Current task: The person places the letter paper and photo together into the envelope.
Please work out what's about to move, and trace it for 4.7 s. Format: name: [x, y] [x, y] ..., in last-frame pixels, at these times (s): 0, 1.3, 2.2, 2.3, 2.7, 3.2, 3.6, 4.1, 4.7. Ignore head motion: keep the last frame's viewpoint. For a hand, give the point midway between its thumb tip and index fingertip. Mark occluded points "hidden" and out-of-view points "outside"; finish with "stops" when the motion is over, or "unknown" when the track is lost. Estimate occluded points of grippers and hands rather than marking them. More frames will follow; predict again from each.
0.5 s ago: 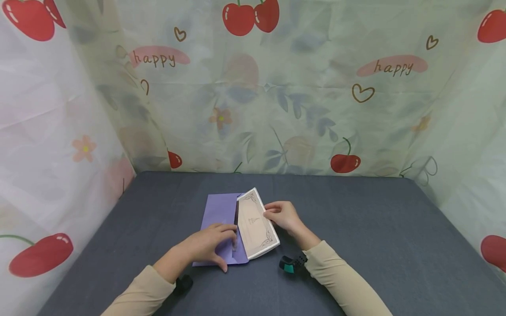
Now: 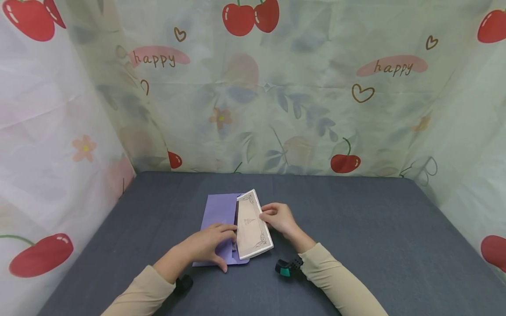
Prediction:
folded cream letter paper with photo: [253, 225] [245, 225] [243, 226] stops
right hand: [261, 212] [254, 215] [251, 216] [251, 216] [249, 217] [248, 217] [248, 216] [246, 217] [243, 217]

